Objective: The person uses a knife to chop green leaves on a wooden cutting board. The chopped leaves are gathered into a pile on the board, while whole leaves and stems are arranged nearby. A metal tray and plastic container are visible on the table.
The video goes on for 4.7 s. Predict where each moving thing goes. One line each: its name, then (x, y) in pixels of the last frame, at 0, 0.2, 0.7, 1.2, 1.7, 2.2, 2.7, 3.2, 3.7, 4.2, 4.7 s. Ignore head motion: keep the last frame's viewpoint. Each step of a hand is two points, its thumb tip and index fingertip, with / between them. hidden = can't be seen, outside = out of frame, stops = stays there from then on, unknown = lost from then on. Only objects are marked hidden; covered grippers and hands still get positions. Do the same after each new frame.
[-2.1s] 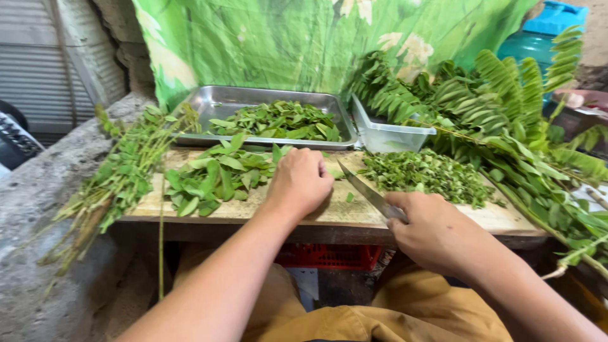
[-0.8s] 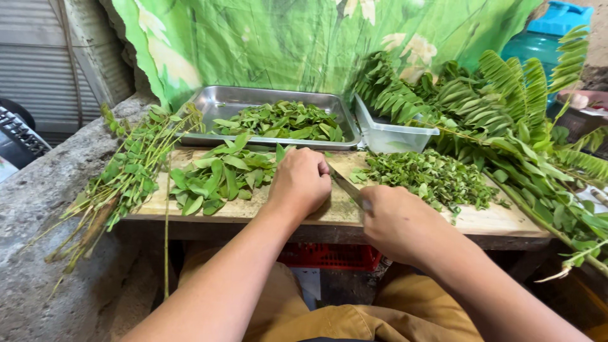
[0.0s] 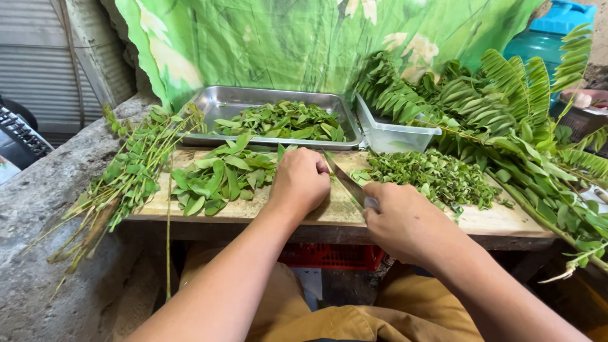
kitchen knife with dark blue handle: (361, 196) (359, 195) (371, 182) (406, 190) (399, 193) (397, 200) (400, 189) (422, 200) (379, 182) stops
left hand: (321, 173)/(326, 175) (321, 173)/(325, 176) (316, 157)/(322, 160) (309, 157)/(315, 157) (299, 152)/(309, 148) (287, 152)/(297, 142) (293, 155)/(304, 146) (294, 153)/(306, 146) (305, 152)/(317, 149) (233, 150)/(216, 138) (283, 120)/(271, 128)
right hand: (369, 209)/(372, 211) (368, 211)/(370, 217) (380, 192)/(376, 192) (405, 192)/(402, 186) (403, 203)/(400, 199) (396, 210)/(398, 208) (397, 199)/(402, 177) (420, 208)/(420, 185) (380, 190)/(379, 184) stops

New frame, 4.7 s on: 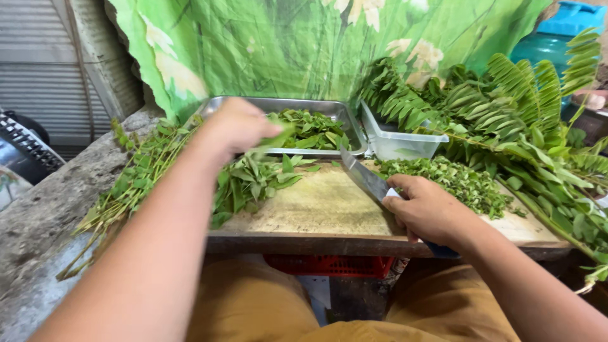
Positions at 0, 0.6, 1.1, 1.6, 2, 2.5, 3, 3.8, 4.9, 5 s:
kitchen knife with dark blue handle: (382, 190) (381, 187) (379, 188) (380, 188) (383, 198) (385, 211) (386, 213) (366, 206) (374, 210) (371, 214)
small bunch of green leaves: (276, 136) (327, 181) (333, 180) (340, 180) (347, 185) (348, 189) (350, 187) (344, 190) hidden hidden
left hand: (281, 131)/(269, 139) (294, 181)/(292, 177) (329, 189)/(316, 192) (335, 182)/(337, 178) (337, 183)/(336, 188) (336, 185)/(345, 188) (340, 183)/(344, 186) (335, 186)/(341, 189) (330, 186)/(333, 191) (333, 184)/(336, 189)
right hand: (380, 199)/(382, 193) (379, 195)/(378, 195) (379, 195)/(377, 193) (380, 195)/(376, 192) (387, 211)/(384, 201) (385, 220)/(385, 203) (395, 227)/(402, 234) (371, 213)/(373, 217) (385, 228)/(383, 224) (381, 227)/(386, 234)

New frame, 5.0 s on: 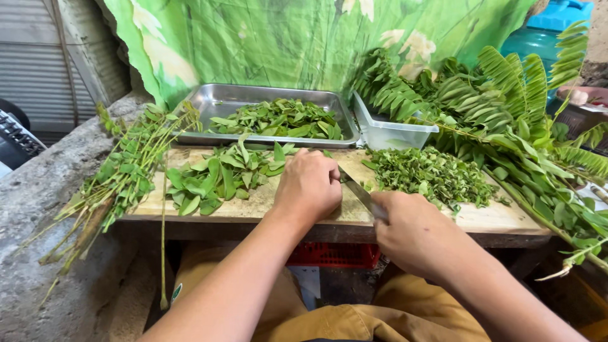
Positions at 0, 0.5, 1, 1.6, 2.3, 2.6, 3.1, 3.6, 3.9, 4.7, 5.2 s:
kitchen knife with dark blue handle: (371, 204) (380, 202) (360, 195) (369, 208) (371, 200) (356, 197) (369, 200) (358, 195) (381, 198) (388, 198) (388, 196)
small bunch of green leaves: hidden (339, 181) hidden hidden hidden hidden hidden hidden (335, 175) (343, 168) (340, 177)
left hand: (333, 174)/(335, 179) (329, 174)/(336, 175) (333, 181)/(335, 184) (327, 180)/(332, 183) (326, 177)/(325, 179) (328, 180)/(327, 182) (334, 183)/(336, 184) (330, 179)/(330, 193) (314, 169)/(329, 170) (336, 168)/(337, 157) (320, 166)/(324, 168)
right hand: (379, 217)/(384, 224) (386, 214)/(386, 210) (368, 206)/(366, 208) (387, 228)/(388, 236) (373, 216)/(378, 218) (365, 208)/(365, 214) (377, 215)/(371, 199) (364, 203)/(367, 211) (385, 211)/(384, 195) (391, 209)/(388, 194) (392, 211)/(391, 193)

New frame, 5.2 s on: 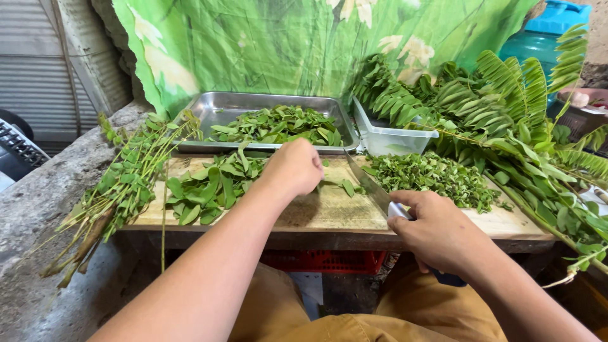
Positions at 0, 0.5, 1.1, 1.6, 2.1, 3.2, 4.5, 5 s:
kitchen knife with dark blue handle: (386, 202) (383, 205) (385, 200) (361, 198) (375, 200) (358, 199) (387, 203) (357, 200)
left hand: (317, 172)/(321, 175) (321, 178)/(318, 185) (321, 185)/(327, 187) (333, 179)/(331, 185) (329, 182)/(327, 184) (332, 191)/(327, 196) stops
right hand: (390, 218)/(389, 199) (386, 220)/(384, 202) (383, 213)/(384, 197) (369, 209)/(372, 215) (387, 213)/(382, 213) (365, 211)/(365, 215) (394, 221)/(392, 204) (364, 210)/(365, 215)

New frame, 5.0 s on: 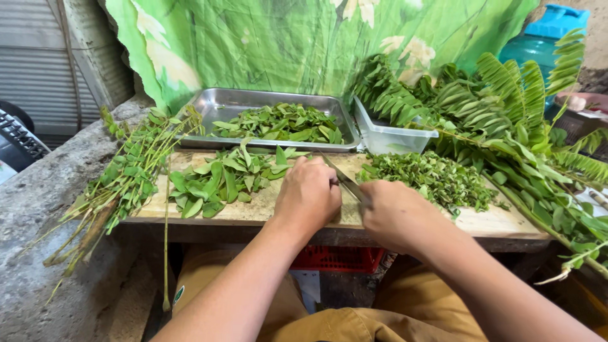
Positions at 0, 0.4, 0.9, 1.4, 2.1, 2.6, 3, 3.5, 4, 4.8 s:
kitchen knife with dark blue handle: (360, 195) (381, 193) (402, 193) (409, 193) (406, 191) (392, 185) (385, 192) (383, 196) (385, 200) (374, 196)
small bunch of green leaves: hidden hidden hidden hidden (317, 163) (340, 175) (341, 178) (341, 177) (346, 176) (337, 184)
left hand: (333, 183)/(331, 190) (326, 182)/(332, 181) (322, 177)/(326, 183) (226, 134)/(224, 139) (312, 156)/(311, 159) (328, 176)/(333, 177) (330, 177)/(331, 175) (324, 174)/(337, 175) (329, 178)/(330, 193) (326, 180)/(340, 179)
right hand: (367, 204)/(367, 209) (384, 209)/(387, 206) (409, 213)/(405, 200) (416, 208)/(414, 195) (412, 204)/(411, 193) (396, 200)/(397, 189) (385, 203)/(388, 191) (387, 212)/(388, 193) (398, 218)/(396, 208) (380, 210)/(385, 218)

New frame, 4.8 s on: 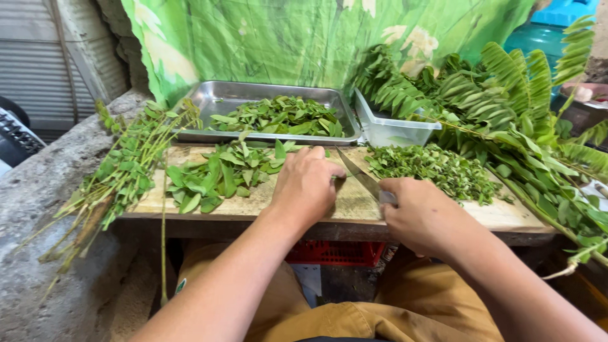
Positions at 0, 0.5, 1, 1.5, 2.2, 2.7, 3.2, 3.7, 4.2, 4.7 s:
kitchen knife with dark blue handle: (378, 191) (369, 189) (374, 196) (391, 195) (368, 198) (388, 195) (374, 194) (366, 192) (373, 200) (386, 196)
left hand: (330, 175)/(344, 174) (331, 179)/(341, 178) (329, 178)/(338, 184) (329, 179)/(337, 187) (326, 175)/(334, 182) (325, 174)/(332, 185) (329, 178)/(336, 186) (329, 181)/(335, 183) stops
right hand: (384, 205)/(390, 213) (378, 199)/(376, 199) (378, 205)/(380, 208) (392, 207)/(391, 200) (374, 206)/(375, 211) (393, 206)/(391, 189) (379, 203)/(379, 206) (378, 204)/(376, 209) (379, 213)/(381, 214) (395, 215)/(392, 196)

